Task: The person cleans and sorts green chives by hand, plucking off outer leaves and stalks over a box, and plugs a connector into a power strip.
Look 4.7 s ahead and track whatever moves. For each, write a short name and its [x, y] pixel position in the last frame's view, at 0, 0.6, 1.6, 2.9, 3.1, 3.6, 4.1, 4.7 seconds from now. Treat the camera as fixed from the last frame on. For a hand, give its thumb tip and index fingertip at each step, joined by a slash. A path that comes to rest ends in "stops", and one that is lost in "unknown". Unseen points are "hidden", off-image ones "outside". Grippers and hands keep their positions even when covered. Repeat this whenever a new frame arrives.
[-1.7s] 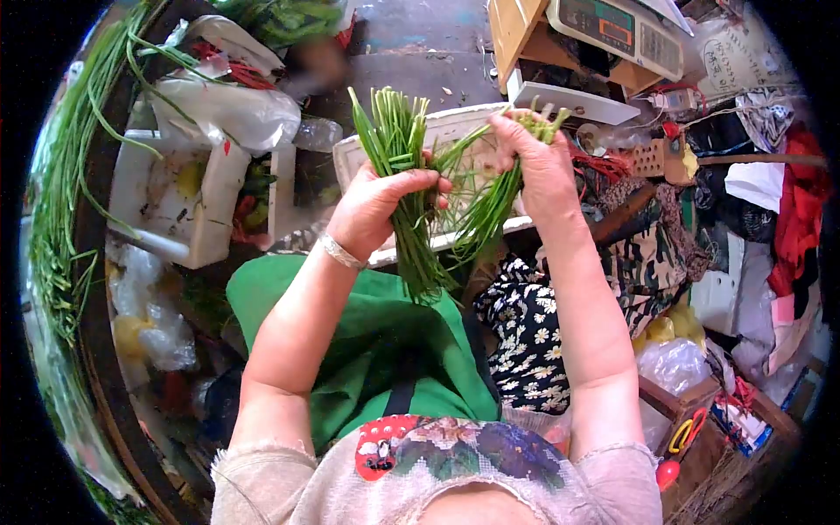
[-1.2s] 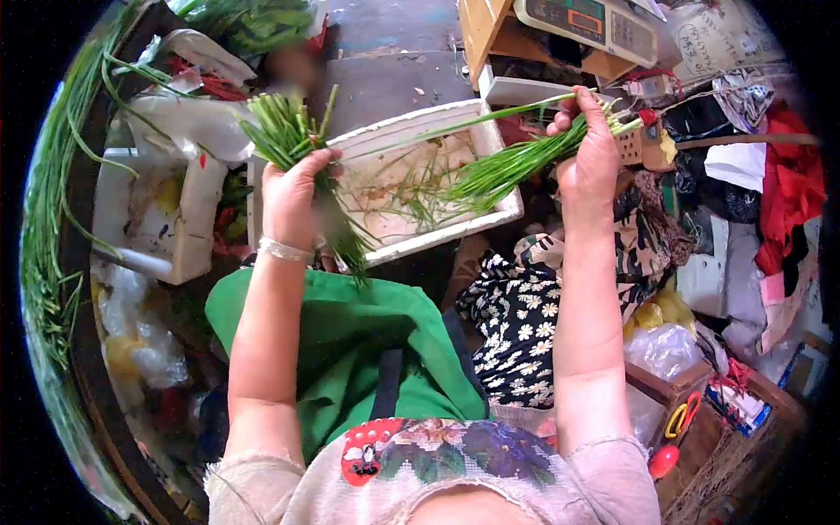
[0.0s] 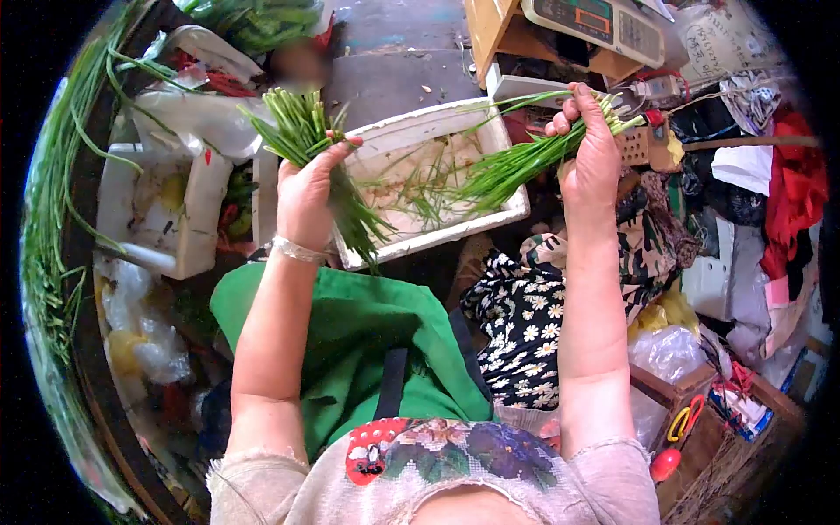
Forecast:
bunch of green chives tied with a stalk: [327, 173] [390, 190] [321, 178] [342, 177] [354, 182] [363, 181] [343, 181] [375, 183]
loose bunch of green chives: [541, 155] [469, 187] [550, 156] [539, 155] [516, 163] [489, 175] [547, 150] [473, 184]
left hand: [344, 143]/[340, 136] [424, 183]/[424, 168] [335, 146]/[327, 135] [364, 156]/[357, 144] [377, 160]/[372, 146] [388, 162]/[382, 148] [360, 153]/[356, 145] [402, 173]/[401, 159]
right hand: [581, 89]/[578, 94] [437, 133]/[438, 128] [600, 94]/[594, 93] [589, 89]/[586, 95] [522, 99]/[517, 100] [487, 104]/[491, 109] [580, 91]/[575, 89] [441, 135]/[438, 128]

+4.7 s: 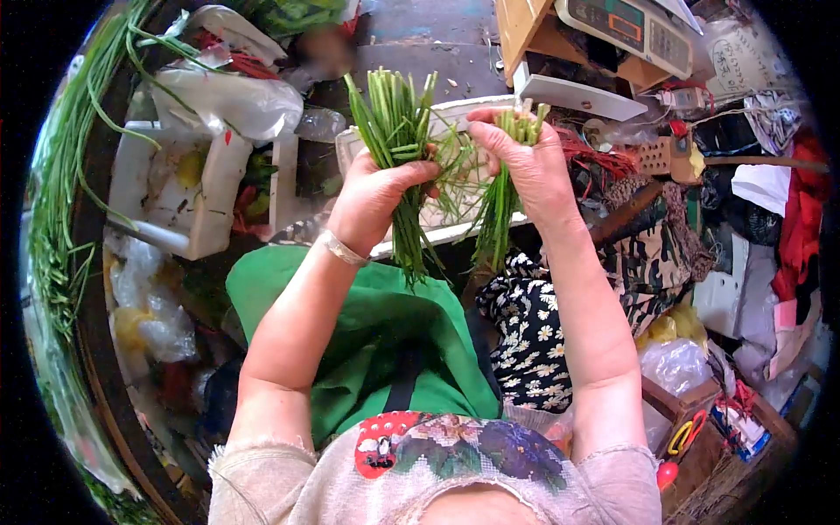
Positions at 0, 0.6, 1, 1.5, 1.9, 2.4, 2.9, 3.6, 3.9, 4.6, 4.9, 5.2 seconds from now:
bunch of green chives tied with a stalk: [404, 173] [375, 169] [389, 169] [408, 177] [392, 174] [389, 170] [396, 171] [397, 178] [390, 178] [414, 181] [400, 175] [364, 168]
loose bunch of green chives: [504, 181] [559, 162] [528, 177] [506, 180] [537, 171] [552, 179] [541, 178] [541, 169] [548, 173] [510, 183] [544, 167] [564, 158]
left hand: [433, 164]/[432, 150] [396, 145]/[393, 134] [413, 151]/[410, 137] [436, 167]/[433, 152] [420, 159]/[415, 143] [409, 150]/[402, 137] [415, 153]/[413, 136] [419, 154]/[414, 143] [413, 155]/[413, 148] [448, 179]/[447, 168] [432, 164]/[426, 149] [384, 137]/[380, 131]
right hand: [475, 129]/[472, 122] [596, 95]/[595, 98] [502, 119]/[502, 117] [489, 122]/[493, 122] [546, 101]/[548, 104] [525, 124]/[529, 120] [510, 121]/[509, 120] [578, 92]/[560, 95] [591, 92]/[578, 94] [500, 114]/[499, 113] [560, 96]/[554, 93] [615, 96]/[610, 98]

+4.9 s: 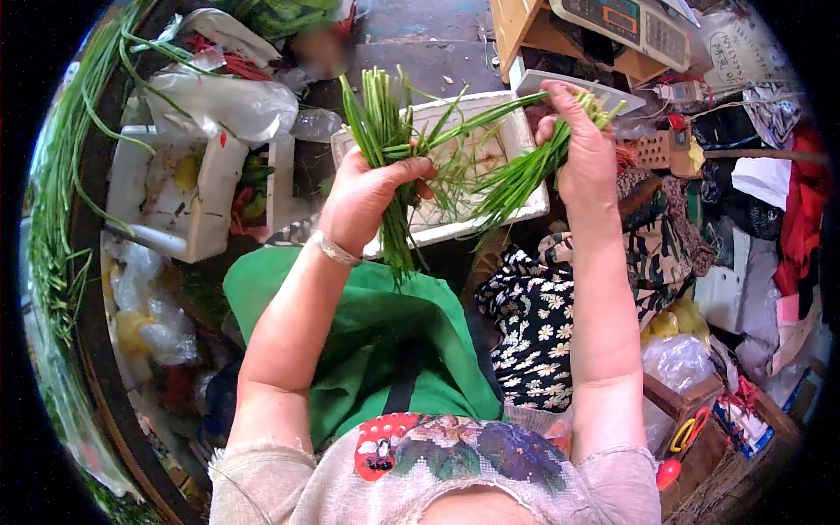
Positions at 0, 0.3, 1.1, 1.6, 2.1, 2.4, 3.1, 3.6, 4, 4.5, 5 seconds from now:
bunch of green chives tied with a stalk: [394, 173] [357, 167] [399, 173] [403, 172] [412, 174] [414, 180] [400, 174] [375, 163] [402, 171] [388, 168] [371, 162]
loose bunch of green chives: [541, 163] [561, 153] [490, 181] [494, 181] [490, 184] [488, 188] [523, 171] [529, 169] [485, 189] [487, 187] [513, 179]
left hand: [425, 162]/[420, 146] [377, 135]/[372, 129] [439, 163]/[438, 151] [437, 165]/[435, 153] [449, 168]/[454, 162] [443, 168]/[448, 163] [426, 156]/[429, 147] [400, 135]/[402, 132] [435, 154]/[434, 145] [424, 152]/[422, 145] [411, 146]/[409, 137]
right hand: [556, 90]/[549, 87] [612, 89]/[607, 91] [480, 113]/[475, 114] [478, 118]/[472, 120] [488, 115]/[478, 119] [482, 119]/[472, 128] [533, 94]/[530, 97] [521, 104]/[519, 100] [466, 129]/[465, 121] [456, 133]/[456, 128] [508, 103]/[507, 97]

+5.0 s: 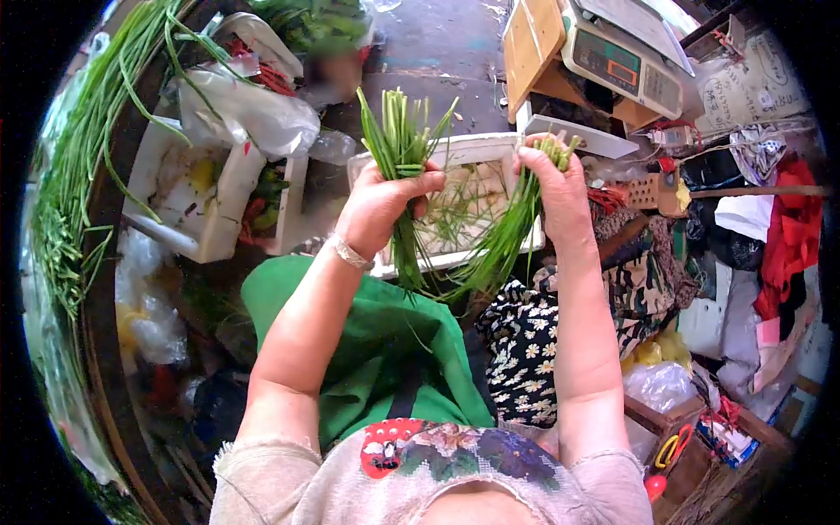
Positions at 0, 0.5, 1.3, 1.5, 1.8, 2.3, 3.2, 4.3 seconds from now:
bunch of green chives tied with a stalk: [403, 189] [422, 200] [411, 188] [413, 189] [415, 193] [410, 193] [387, 193] [402, 184]
loose bunch of green chives: [521, 214] [505, 193] [498, 207] [498, 210] [512, 218] [524, 210] [570, 189] [520, 214]
left hand: [440, 179]/[437, 171] [460, 201]/[459, 194] [448, 182]/[450, 175] [452, 187]/[450, 182] [452, 186]/[449, 192] [447, 187]/[448, 175] [415, 166]/[410, 156] [439, 176]/[435, 177]
right hand: [522, 151]/[522, 145] [487, 143]/[486, 140] [478, 161]/[479, 162] [466, 173]/[467, 170] [472, 190]/[475, 187] [502, 169]/[504, 170] [626, 139]/[629, 148] [501, 173]/[502, 170]

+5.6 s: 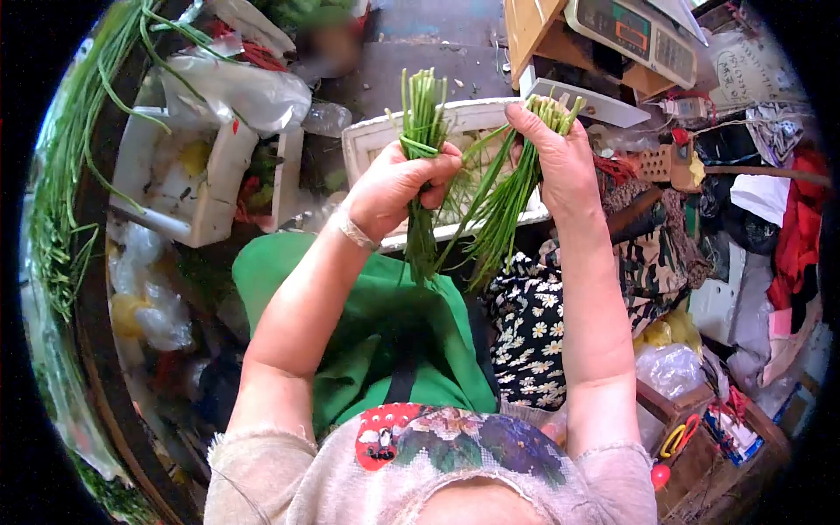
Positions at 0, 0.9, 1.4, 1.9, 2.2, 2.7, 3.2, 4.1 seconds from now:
bunch of green chives tied with a stalk: [421, 175] [420, 142] [414, 144] [404, 135] [406, 134] [364, 130] [387, 134] [411, 141]
loose bunch of green chives: [518, 182] [511, 174] [486, 147] [498, 138] [508, 146] [558, 141] [525, 162] [493, 168]
left hand: [456, 161]/[456, 158] [445, 134]/[457, 104] [445, 138]/[463, 112] [433, 108]/[439, 103] [440, 114]/[446, 117] [390, 98]/[387, 91] [418, 112]/[413, 104] [451, 133]/[445, 120]
right hand: [513, 111]/[518, 115] [520, 100]/[508, 96] [462, 87]/[461, 81] [493, 74]/[491, 79] [506, 77]/[505, 79] [620, 81]/[623, 92] [541, 89]/[541, 85] [470, 112]/[472, 112]

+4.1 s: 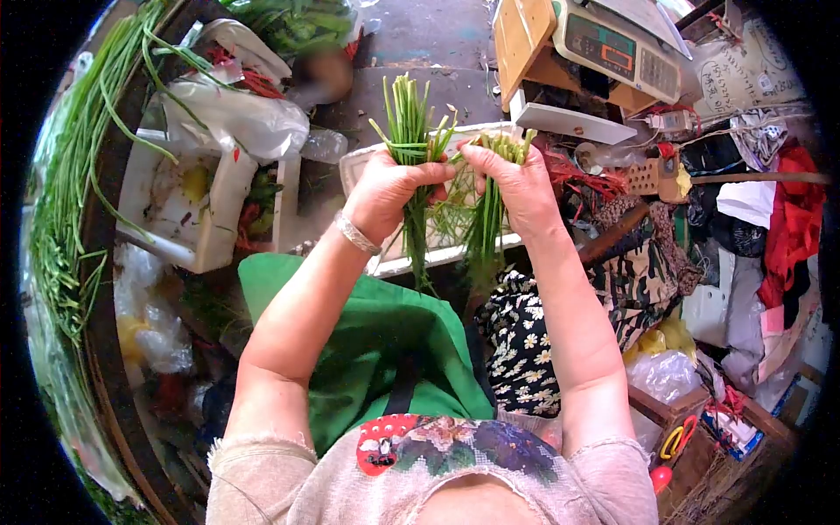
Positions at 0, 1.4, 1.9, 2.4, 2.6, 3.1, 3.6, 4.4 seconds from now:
loose bunch of green chives: [490, 202] [499, 193] [510, 190] [504, 200] [514, 197] [528, 190] [501, 200] [491, 204]
left hand: [450, 170]/[445, 157] [452, 163]/[449, 146] [449, 164]/[459, 151] [460, 172]/[468, 164] [452, 166]/[455, 165] [427, 147]/[427, 143] [429, 144]/[436, 141] [448, 159]/[452, 153]
right hand: [468, 149]/[470, 150] [493, 140]/[489, 143] [517, 130]/[512, 136] [493, 139]/[497, 143] [515, 129]/[517, 136] [547, 120]/[549, 130] [479, 148]/[478, 141] [482, 141]/[484, 143]

